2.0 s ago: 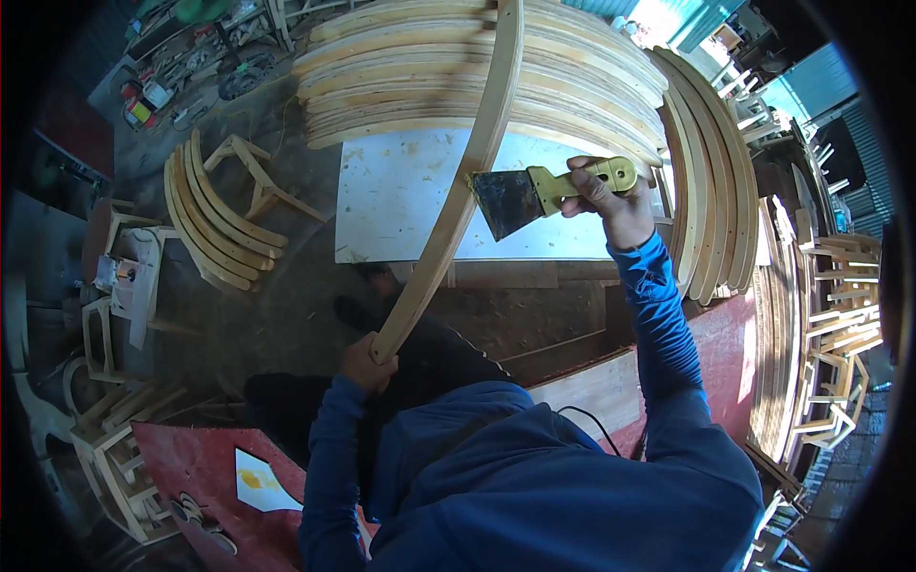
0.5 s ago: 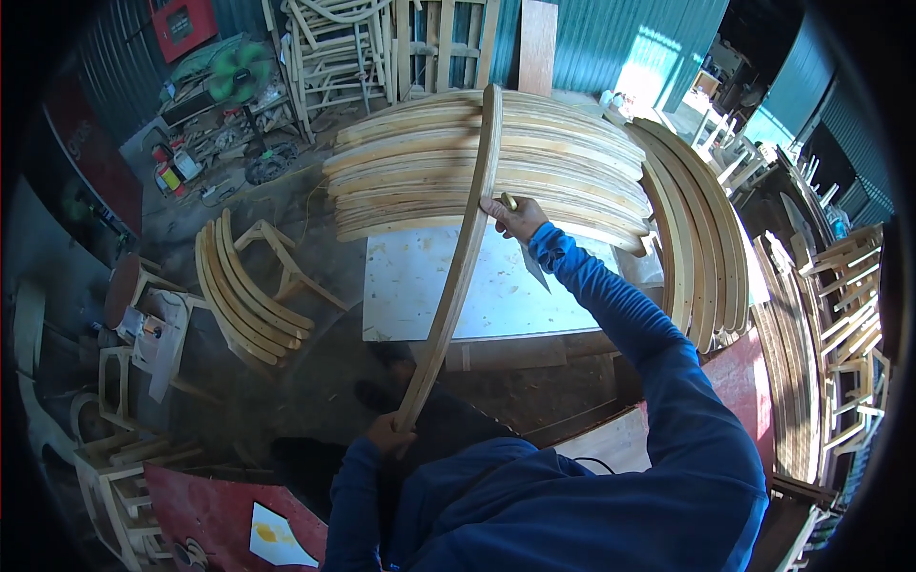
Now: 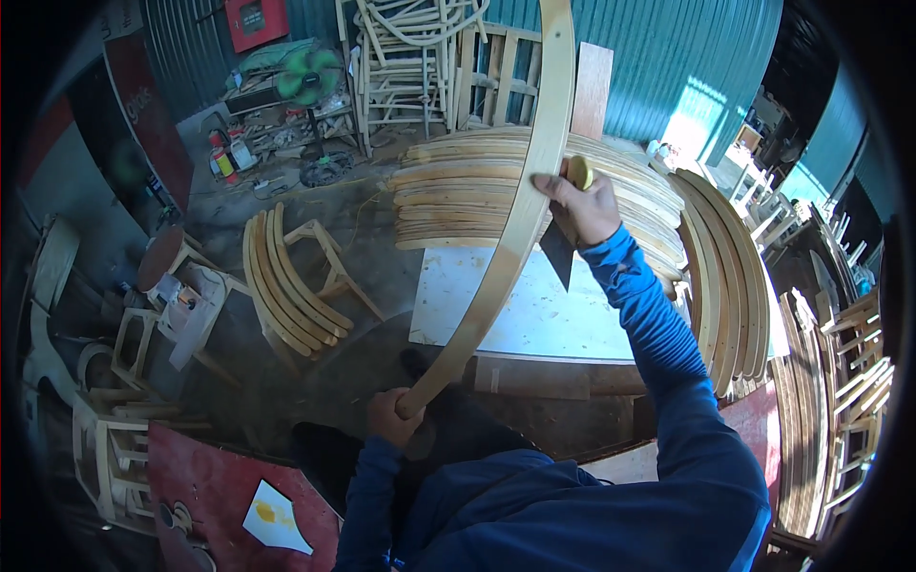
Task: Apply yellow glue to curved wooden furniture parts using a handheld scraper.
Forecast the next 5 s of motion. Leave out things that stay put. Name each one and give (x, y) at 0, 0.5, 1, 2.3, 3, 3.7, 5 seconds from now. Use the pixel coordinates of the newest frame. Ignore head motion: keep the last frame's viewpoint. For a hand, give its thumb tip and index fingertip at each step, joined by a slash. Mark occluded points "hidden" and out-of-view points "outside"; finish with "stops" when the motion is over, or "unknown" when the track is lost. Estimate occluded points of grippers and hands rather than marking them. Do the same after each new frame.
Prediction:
yellow-handled scraper: (564, 229) (526, 231) (490, 233) (608, 161) (595, 245) (550, 347) (502, 365)
curved wooden slat: (522, 229) (460, 261) (398, 294) (394, 307) (393, 291) (456, 287) (460, 288)
left hand: (421, 411)/(407, 390) (313, 421)/(285, 401) (324, 404)/(265, 391) (376, 360)/(340, 339) (379, 356)/(342, 336) (427, 410)/(412, 395) (422, 410)/(409, 395)

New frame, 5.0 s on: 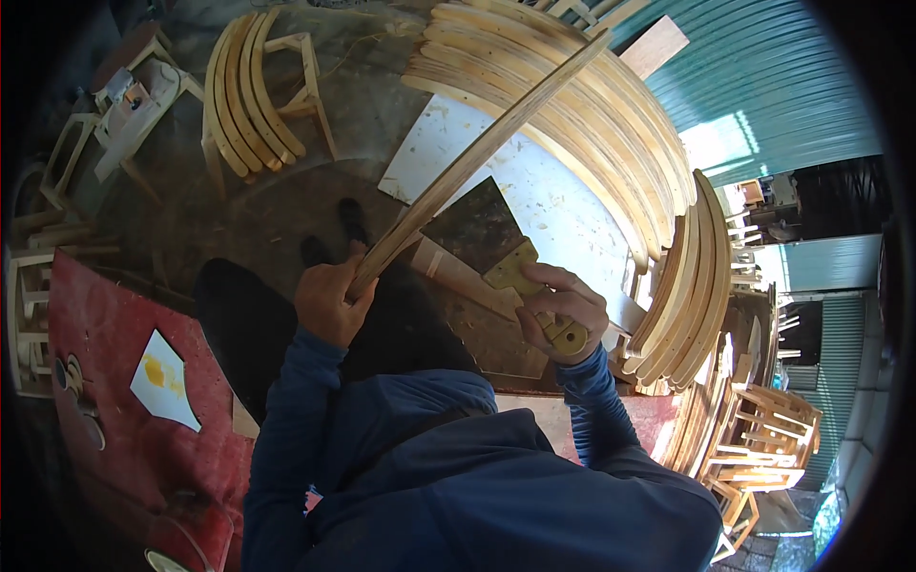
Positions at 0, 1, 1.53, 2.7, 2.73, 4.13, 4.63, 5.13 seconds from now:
yellow-handled scraper: (508, 266) (549, 238) (561, 232) (553, 229) (550, 228) (525, 229) (537, 251) (547, 254)
curved wooden slat: (479, 152) (492, 125) (493, 129) (477, 141) (475, 138) (282, 61) (238, 86) (238, 103)
left hand: (373, 282)/(364, 258) (372, 279)/(362, 259) (373, 282)/(363, 260) (397, 296)/(383, 267) (398, 297)/(384, 268) (312, 193)/(305, 197) (285, 135)/(284, 141) (278, 144)/(255, 156)
right hand: (519, 312)/(529, 304) (547, 279)/(561, 271) (557, 268)/(570, 261) (599, 230)/(581, 228) (593, 229)/(575, 228) (555, 226)/(542, 228) (562, 243)/(548, 243) (568, 248)/(553, 243)

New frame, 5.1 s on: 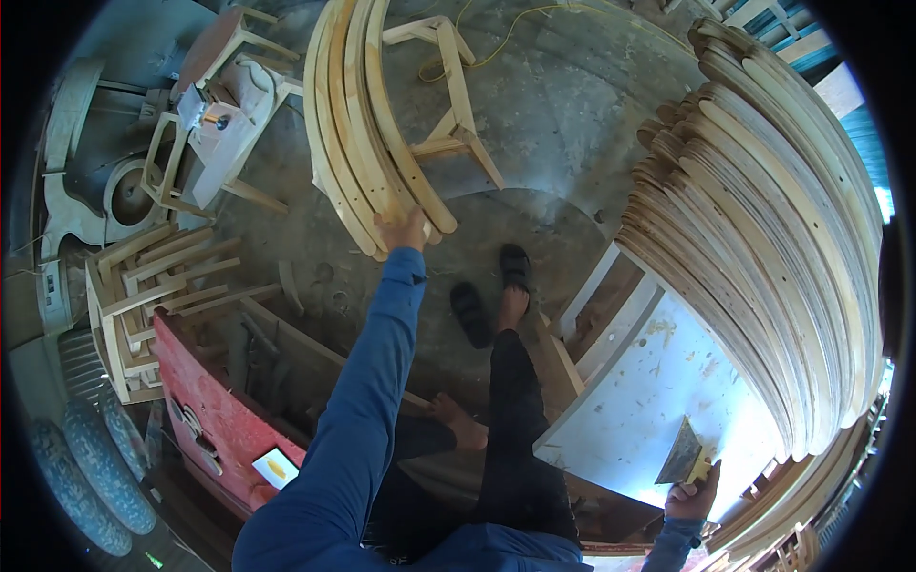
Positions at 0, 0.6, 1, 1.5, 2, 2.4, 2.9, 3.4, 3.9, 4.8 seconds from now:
yellow-handled scraper: (696, 460) (680, 452) (676, 440) (672, 425) (684, 411) (692, 413) (693, 412) outside outside outside
curved wooden slat: hidden (812, 230) (826, 276) (821, 286) (741, 448) (717, 442) (681, 413) (684, 401) (671, 408) (671, 416)
left hand: (410, 207)/(381, 211) (527, 243)/(518, 207) (799, 292)/(834, 273) (828, 284)/(851, 255) (610, 542)/(627, 519) (514, 570)/(513, 554) (498, 551)/(489, 532) (492, 539)/(485, 526) (491, 541)/(483, 533) (490, 542)/(484, 537)
right hand: (718, 460)/(706, 455) (712, 453)/(700, 452) (709, 444)/(696, 446) (704, 430)/(688, 434) (710, 415)/(695, 419) (719, 422)/(705, 421) (718, 428)/(710, 423) outside outside outside

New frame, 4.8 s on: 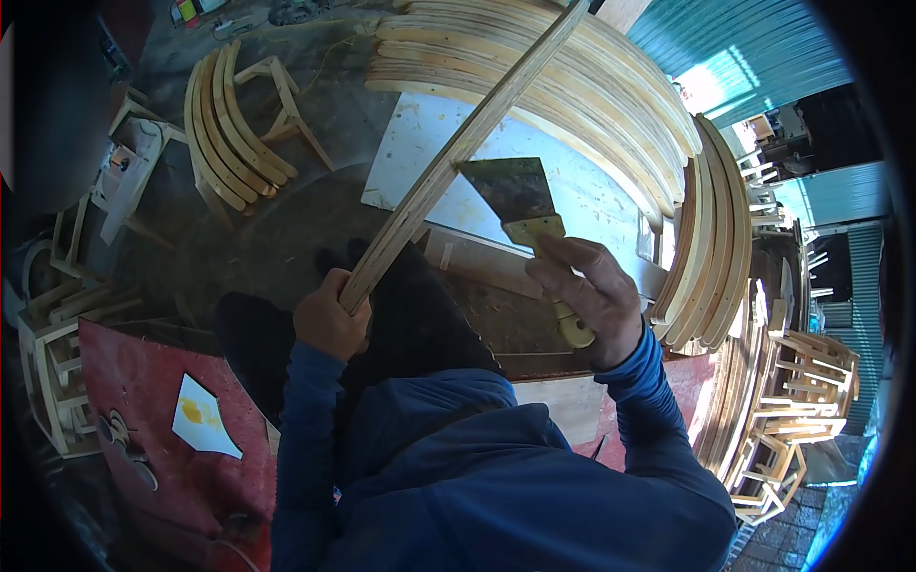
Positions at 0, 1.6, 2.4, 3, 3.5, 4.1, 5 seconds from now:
yellow-handled scraper: (531, 230) (494, 246) (516, 230) (542, 174) (556, 177) (542, 97) (543, 127)
curved wooden slat: (458, 153) hidden (464, 142) (466, 138) (465, 130) (450, 119) (442, 115)
right hand: (554, 299)/(534, 259) (520, 291)/(505, 263) (551, 272)/(539, 239) (549, 234)/(539, 200) (563, 226)/(557, 201) (584, 101)/(568, 95) (534, 176)/(547, 150)

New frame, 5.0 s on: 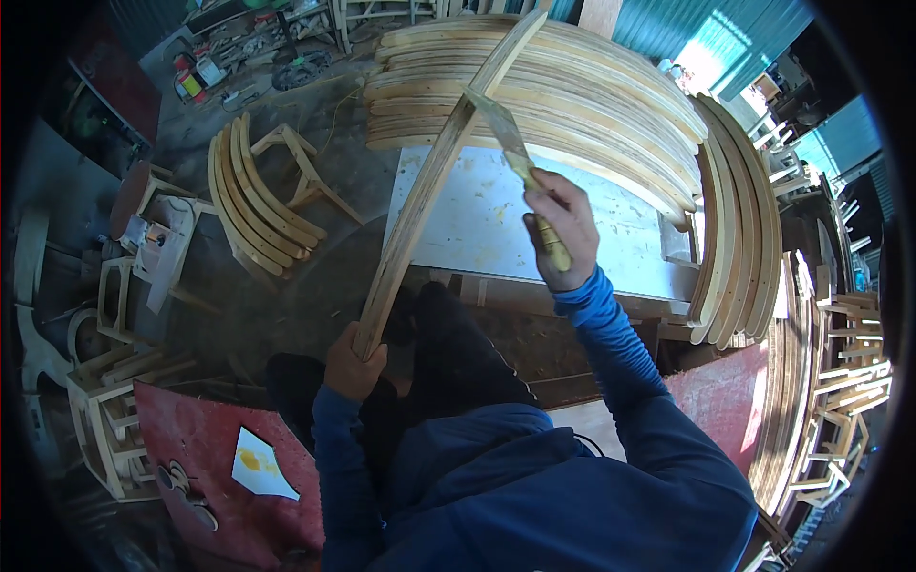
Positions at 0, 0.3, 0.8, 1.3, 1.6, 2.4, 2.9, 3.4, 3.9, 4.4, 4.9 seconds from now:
yellow-handled scraper: (521, 167) (471, 181) (538, 213) (537, 204) (540, 196) (543, 206) (553, 171) (554, 154) (537, 181) (573, 89) (576, 142)
curved wooden slat: (437, 169) (430, 182) (445, 171) (464, 175) (458, 174) (454, 173) (457, 170) (457, 174) (459, 173) (462, 172) (457, 179)
right hand: (524, 216)/(527, 190) (469, 240)/(464, 210) (548, 250)/(549, 222) (553, 256)/(545, 223) (554, 259)/(542, 219) (569, 254)/(551, 219) (572, 230)/(555, 195) (599, 130)/(585, 127) (558, 215)/(547, 188) (602, 69)/(590, 65) (577, 186)/(570, 161)

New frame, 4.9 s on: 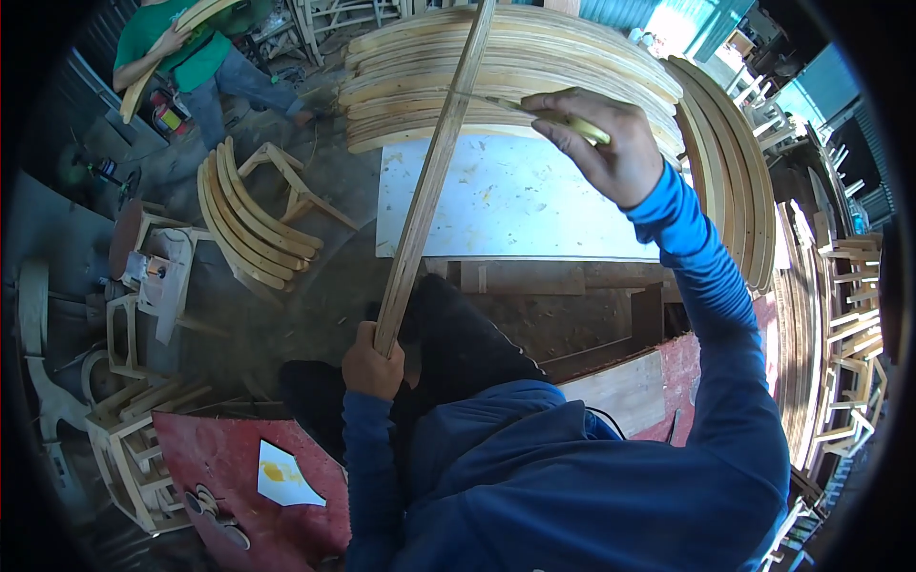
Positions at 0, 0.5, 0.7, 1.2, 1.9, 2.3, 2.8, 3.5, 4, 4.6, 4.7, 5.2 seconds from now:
yellow-handled scraper: (532, 110) (500, 171) (537, 110) (546, 164) (508, 219) (317, 302) (236, 401) (272, 473) stops
curved wooden slat: (435, 169) (439, 171) (441, 168) (443, 170) (240, 266) (231, 465) (289, 526) (297, 512) (297, 510) (294, 510) (292, 508) (301, 511)
left hand: (393, 339)/(380, 331) (392, 343)/(382, 337) (395, 340)/(383, 334) (395, 341)/(384, 334) (309, 417)/(294, 412) (348, 508)/(346, 510) (372, 524)/(380, 527) (369, 514)/(372, 519) (369, 514)/(372, 519) (368, 513)/(371, 517) (368, 512)/(371, 516) (377, 511)/(376, 516)
right hand: (540, 150)/(530, 129) (529, 194)/(515, 170) (552, 136)/(541, 115) (585, 171)/(569, 149) (520, 224)/(512, 211) (338, 292)/(322, 284) (224, 378)/(222, 378) (282, 461)/(276, 475) (283, 461)/(278, 472) (276, 463)/(273, 474) stops

